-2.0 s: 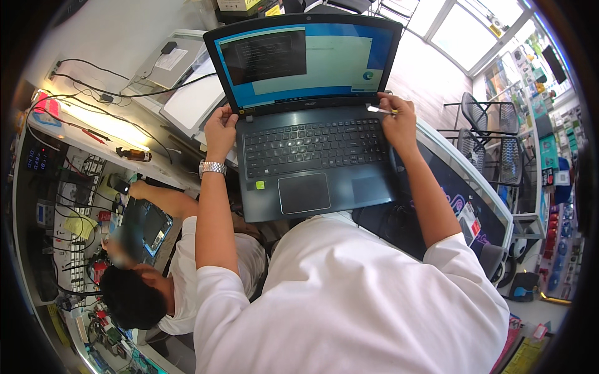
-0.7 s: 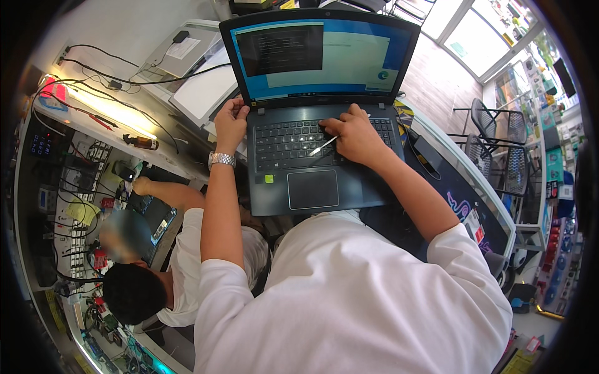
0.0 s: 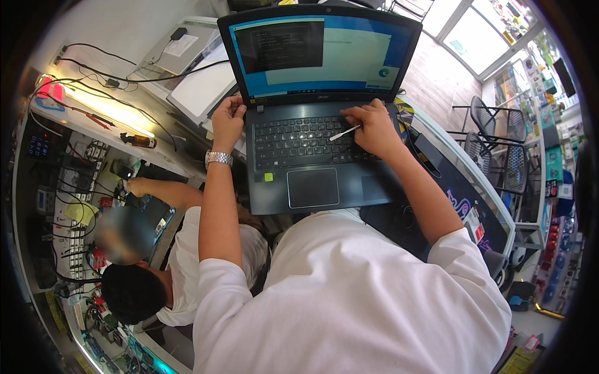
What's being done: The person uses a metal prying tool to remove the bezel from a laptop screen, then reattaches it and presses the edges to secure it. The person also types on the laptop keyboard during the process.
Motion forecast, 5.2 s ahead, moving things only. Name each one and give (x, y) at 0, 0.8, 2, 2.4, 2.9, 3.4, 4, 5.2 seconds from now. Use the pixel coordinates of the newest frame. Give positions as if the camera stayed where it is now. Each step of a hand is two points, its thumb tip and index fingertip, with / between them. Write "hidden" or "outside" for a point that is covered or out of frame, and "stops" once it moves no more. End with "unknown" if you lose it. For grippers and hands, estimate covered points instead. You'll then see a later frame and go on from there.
metal prying tool: (350, 130) (390, 132) (374, 159) (373, 160) (371, 160) (348, 179) (364, 162) (334, 156)
right hand: (353, 121)/(344, 114) (390, 124)/(383, 119) (376, 148)/(368, 141) (375, 147)/(367, 141) (374, 147)/(367, 141) (346, 163)/(344, 152) (367, 147)/(367, 137) (339, 140)/(334, 127)

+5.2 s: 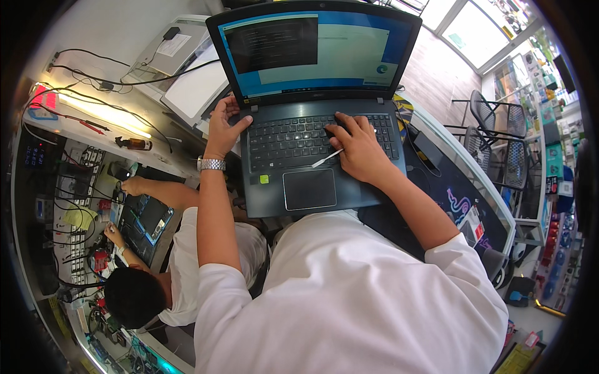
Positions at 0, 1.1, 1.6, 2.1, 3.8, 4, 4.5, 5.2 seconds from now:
metal prying tool: (331, 156) (393, 104) (425, 81) (425, 72) (438, 46) (428, 50) (429, 49) (453, 63)
black laptop: (317, 109) (318, 107) (318, 106) (317, 105) (336, 122) (305, 99) (306, 101) (375, 93)
left hand: (251, 118)/(239, 97) (235, 96)/(235, 92) (228, 85)/(229, 84) (225, 84)/(227, 83) (403, 35)/(404, 18) (405, 37)/(405, 19) (405, 32)/(405, 14) (400, 30)/(404, 15)
right hand: (336, 140)/(331, 126) (391, 94)/(398, 84) (395, 72)/(396, 66) (397, 58)/(394, 58) (426, 41)/(420, 31) (423, 42)/(419, 33) (419, 39)/(415, 30) (454, 46)/(433, 41)

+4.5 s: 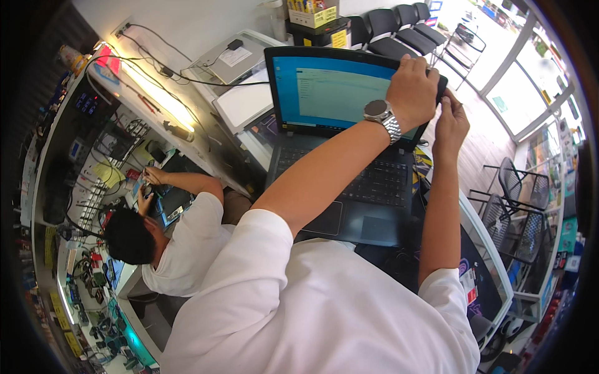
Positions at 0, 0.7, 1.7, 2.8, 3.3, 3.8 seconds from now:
metal prying tool: (454, 108) (474, 124) (469, 114) (464, 110) (475, 111) (451, 101)
black laptop: (335, 138) (387, 142) (418, 138) (421, 136) stops
right hand: (446, 97)/(444, 89) (477, 108)/(458, 101) (452, 98)/(455, 99) (447, 95)/(449, 97) (461, 96)/(460, 91) (442, 98)/(443, 98)

